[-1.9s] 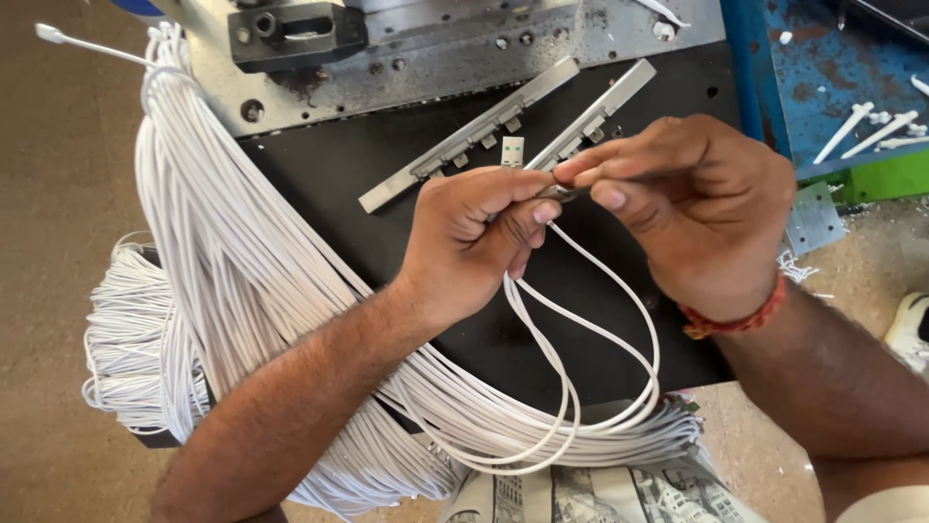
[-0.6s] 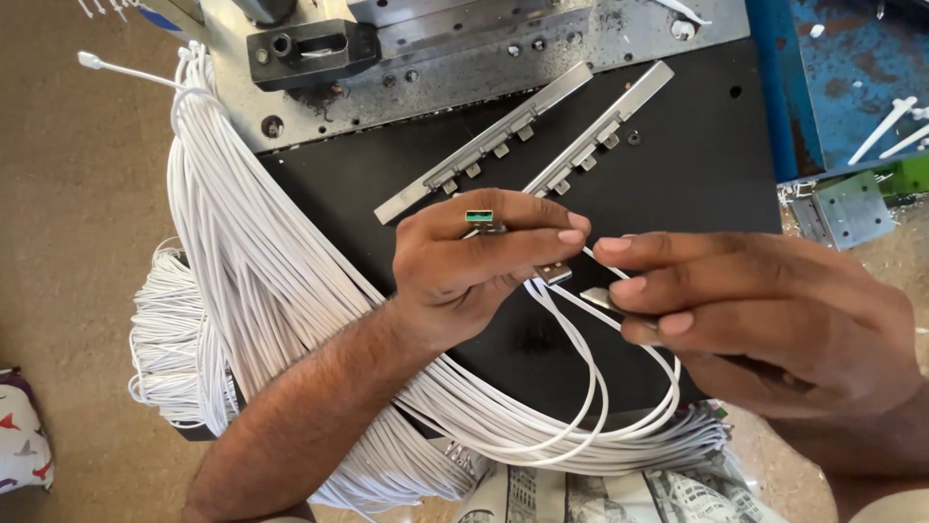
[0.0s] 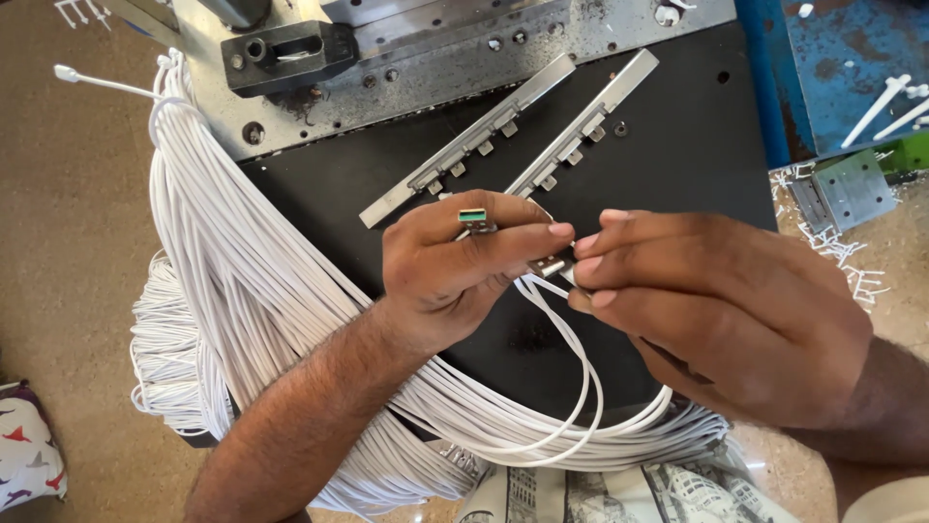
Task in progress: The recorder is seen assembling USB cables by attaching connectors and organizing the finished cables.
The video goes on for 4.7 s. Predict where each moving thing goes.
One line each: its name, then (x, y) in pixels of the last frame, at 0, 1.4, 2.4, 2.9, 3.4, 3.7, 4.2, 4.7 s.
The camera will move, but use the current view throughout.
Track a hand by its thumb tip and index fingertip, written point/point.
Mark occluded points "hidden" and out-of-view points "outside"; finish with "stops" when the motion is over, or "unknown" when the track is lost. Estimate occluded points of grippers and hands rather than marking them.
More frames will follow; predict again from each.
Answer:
small metal blade: (578, 279) (568, 210) (587, 250) (554, 281) (569, 236) (574, 232) (576, 218) (556, 207)
small bunch of white USB cables: (575, 337) (559, 342) (564, 327) (577, 339) (578, 338) (577, 337) (563, 346) (543, 360)
left hand: (547, 254)/(558, 230) (541, 213)/(542, 194) (504, 209)/(530, 197) (516, 228)/(542, 224) (532, 224)/(557, 198) (536, 225)/(558, 195) (541, 224)/(562, 188) (527, 220)/(541, 193)
right hand: (587, 308)/(601, 288) (587, 215)/(610, 198) (642, 257)/(673, 237) (558, 309)/(591, 291) (595, 248)/(620, 238) (597, 237)/(629, 224) (582, 233)/(617, 222) (555, 205)/(587, 194)

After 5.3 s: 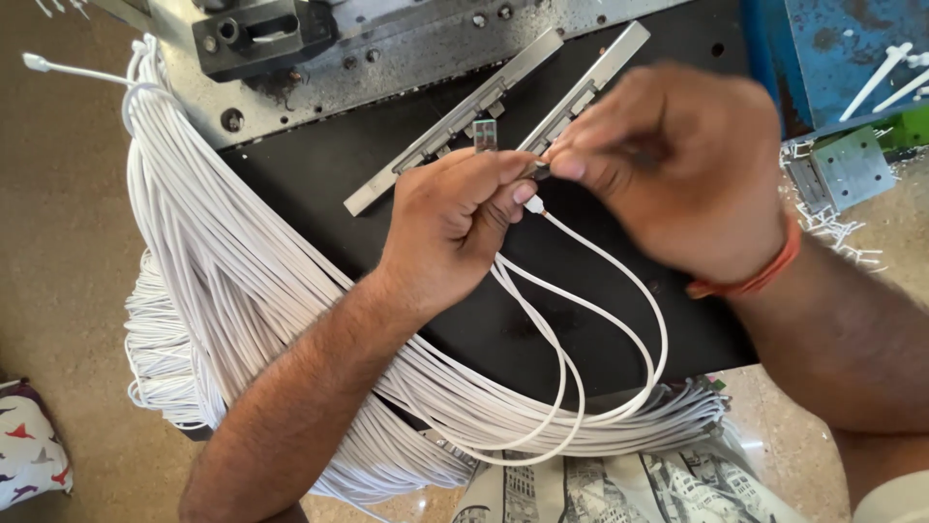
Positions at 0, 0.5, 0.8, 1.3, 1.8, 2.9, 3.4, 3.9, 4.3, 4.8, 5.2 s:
small metal blade: (581, 157) (607, 117) (626, 151) (585, 255) (574, 241) (563, 185) (620, 140) (707, 61) (585, 188) (565, 242) (562, 241)
small bunch of white USB cables: (549, 331) (551, 334) (565, 321) (576, 320) (579, 322) (548, 342) (568, 332) (582, 307) (584, 296) (586, 300) (589, 303)
left hand: (534, 186)/(540, 165) (531, 186)/(535, 163) (524, 200)/(548, 179) (531, 227)/(550, 209) (534, 226)/(551, 205) (539, 197)/(543, 184) (516, 183)/(539, 151) (521, 164)/(549, 138) (517, 194)/(523, 198) (522, 194)/(528, 176) (527, 194)/(533, 181)
right hand: (557, 163)/(579, 149) (556, 151)/(581, 141) (648, 133)/(659, 113) (610, 289)/(632, 261) (580, 252)/(607, 245) (577, 184)/(608, 171) (606, 145)/(611, 145) (754, 57)/(771, 38) (631, 203)/(658, 174) (597, 266)/(616, 240) (593, 259)/(612, 235)

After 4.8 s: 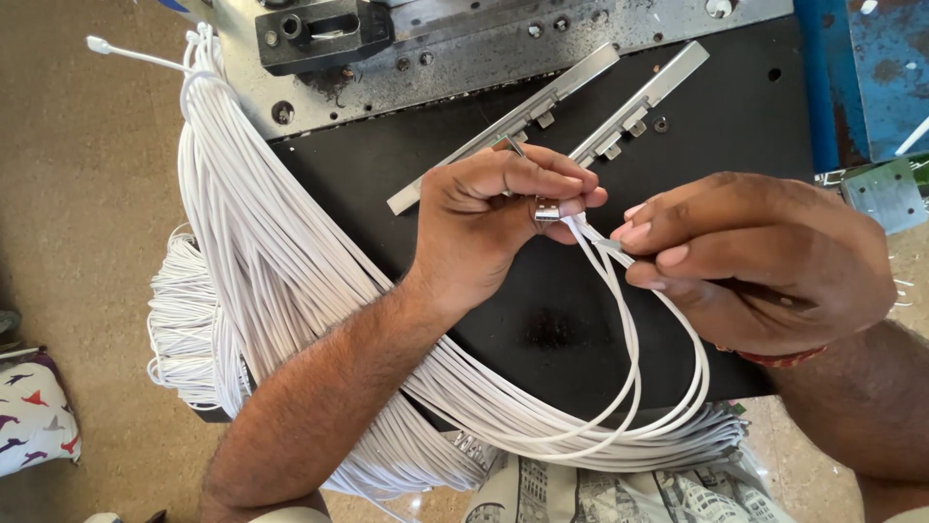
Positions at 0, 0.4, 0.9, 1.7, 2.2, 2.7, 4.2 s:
small metal blade: (618, 254) (614, 252) (744, 97) (706, 65) stops
small bunch of white USB cables: (624, 312) (627, 316) (624, 303) (654, 303) (676, 317) (630, 304) (838, 512)
left hand: (566, 204)/(575, 186) (571, 204)/(579, 192) (564, 184)/(589, 152) (550, 144)/(525, 51) (660, 314)/(670, 307) (615, 258)/(643, 230) (500, 309)/(477, 310)
right hand: (642, 280)/(666, 255) (638, 273)/(661, 251) (709, 111)/(737, 93) (678, 200)/(675, 186) (659, 183)/(684, 139) (670, 283)/(669, 259) outside

